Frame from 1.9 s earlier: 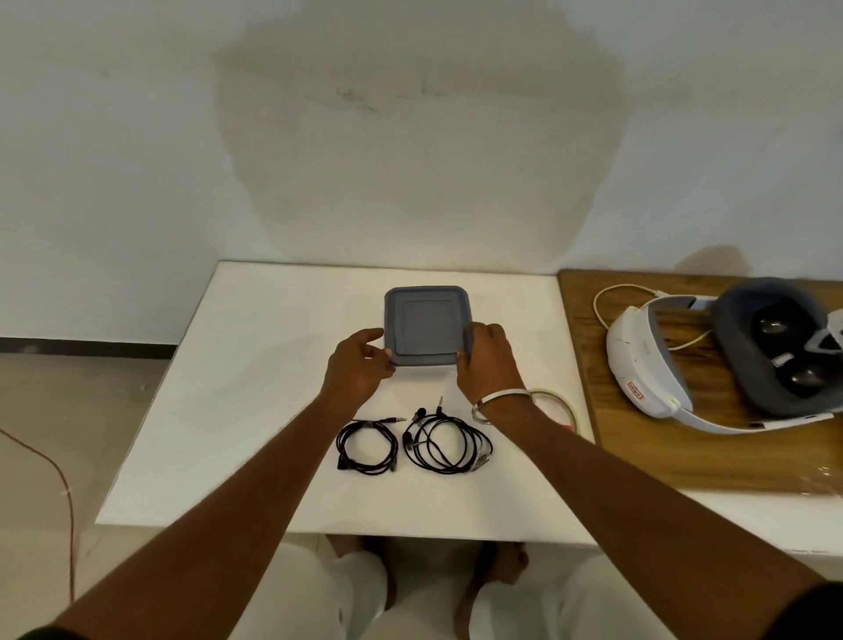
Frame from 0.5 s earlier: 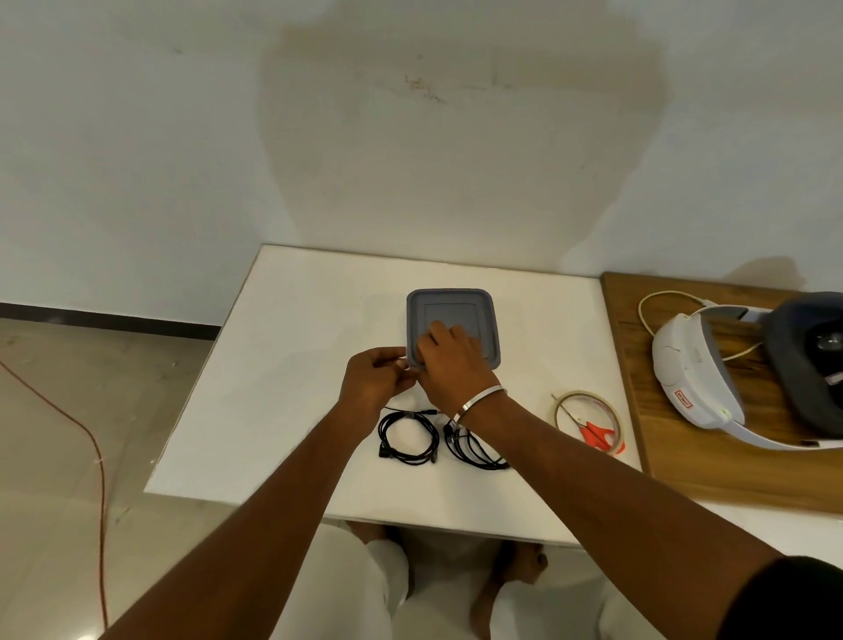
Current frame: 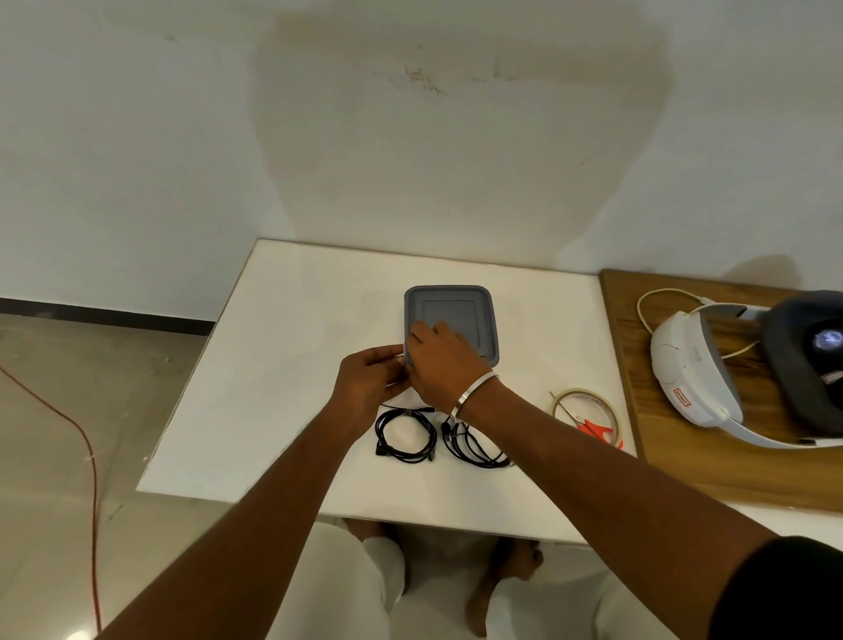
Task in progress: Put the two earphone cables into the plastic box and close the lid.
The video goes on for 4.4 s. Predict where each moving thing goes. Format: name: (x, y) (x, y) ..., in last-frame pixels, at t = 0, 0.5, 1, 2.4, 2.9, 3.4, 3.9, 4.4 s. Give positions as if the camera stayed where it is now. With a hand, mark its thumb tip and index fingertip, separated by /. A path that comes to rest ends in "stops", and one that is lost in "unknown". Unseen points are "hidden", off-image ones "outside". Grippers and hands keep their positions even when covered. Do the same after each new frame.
grey square lid: (450, 323) (457, 308) (549, 295) (542, 330) stops
clear plastic box: (450, 338) (448, 333) (447, 332) (447, 332) (447, 332) (447, 332) (447, 332) (444, 363)
small coiled black earphones: (406, 434) (406, 434) (406, 434) (408, 443) (409, 446) (403, 410) (362, 328) (393, 336)
large coiled black earphones: (473, 443) (473, 443) (473, 443) (474, 434) (471, 438) (454, 314) (437, 335) (440, 390)
left hand: (402, 367)/(403, 352) (412, 355)/(407, 350) (409, 356)/(404, 352) (403, 420)/(402, 404) (398, 418)/(403, 414) (388, 386)/(400, 388) (337, 316)/(352, 316) (372, 324)/(380, 327)
right hand: (410, 360)/(410, 341) (419, 340)/(430, 334) (605, 295)/(597, 304) (487, 419)/(498, 402) (485, 407)/(483, 402) (479, 294)/(473, 290) (459, 318)/(463, 313) (448, 364)/(452, 360)

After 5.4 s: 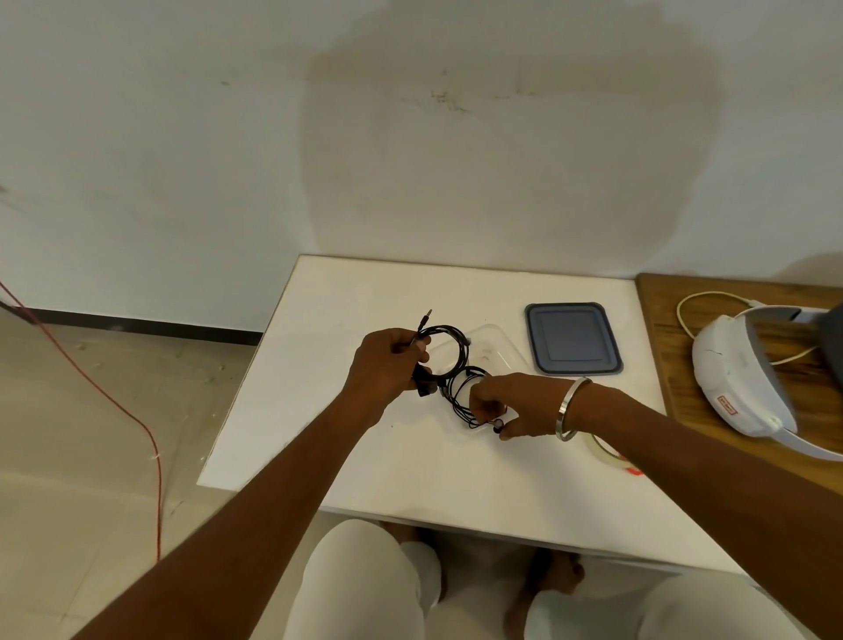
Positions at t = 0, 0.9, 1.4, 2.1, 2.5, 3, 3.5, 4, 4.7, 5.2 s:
grey square lid: (573, 338) (573, 338) (573, 338) (575, 331) (568, 331) (578, 306) (518, 360) (488, 372) stops
small coiled black earphones: (440, 354) (469, 354) (483, 387) (475, 389) (475, 389) (475, 389) (475, 389) hidden hidden hidden
left hand: (418, 344)/(428, 345) (449, 347)/(455, 349) (471, 376)/(457, 361) (442, 365)/(427, 332) (429, 376)/(418, 365) (438, 384)/(429, 367) (443, 378)/(438, 362) (453, 374)/(437, 358) (465, 389)/(439, 336) (469, 417)/(452, 332)
right hand: (497, 435)/(483, 414) (526, 337)/(509, 338) (592, 351)/(583, 342) (525, 381)/(553, 343) (540, 367)/(548, 349) (599, 312)/(606, 307) (564, 357)/(558, 350) (533, 361)/(539, 363) (526, 369)/(538, 381) (526, 361)/(536, 376)

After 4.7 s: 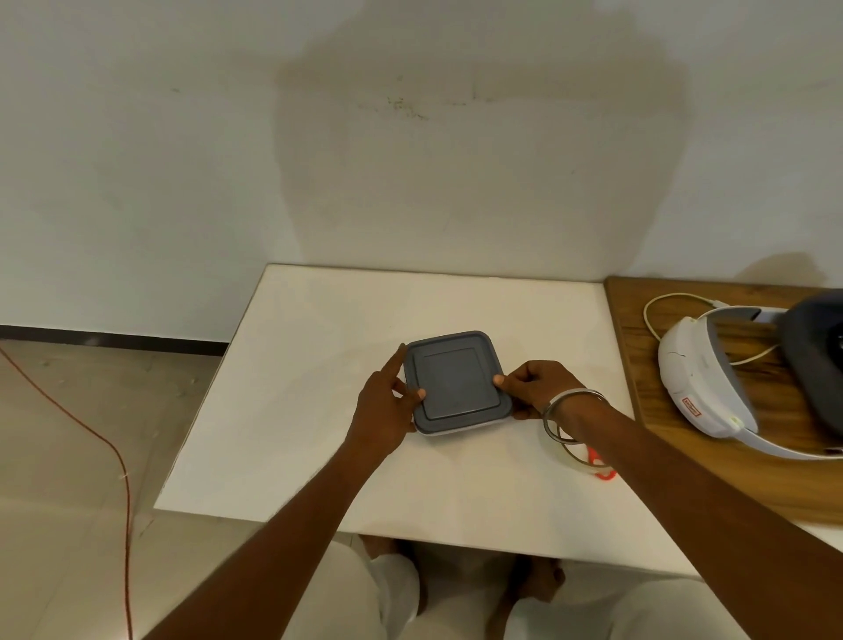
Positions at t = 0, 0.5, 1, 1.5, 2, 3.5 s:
grey square lid: (457, 381) (458, 378) (513, 335) (581, 310) stops
clear plastic box: (458, 395) (458, 390) (509, 347) (577, 321) stops
roll of tape: (590, 442) (590, 442) (590, 442) (590, 442) (590, 442) (538, 424)
left hand: (431, 398)/(405, 345) (435, 428)/(418, 340) (489, 372)/(472, 320) (560, 344)/(538, 302) (565, 404)/(527, 361) (506, 420)/(506, 415)
right hand: (493, 376)/(506, 388) (493, 368)/(504, 383) (548, 332)/(564, 335) (620, 312)/(632, 306) (619, 342)/(629, 324) (589, 440)/(584, 404)

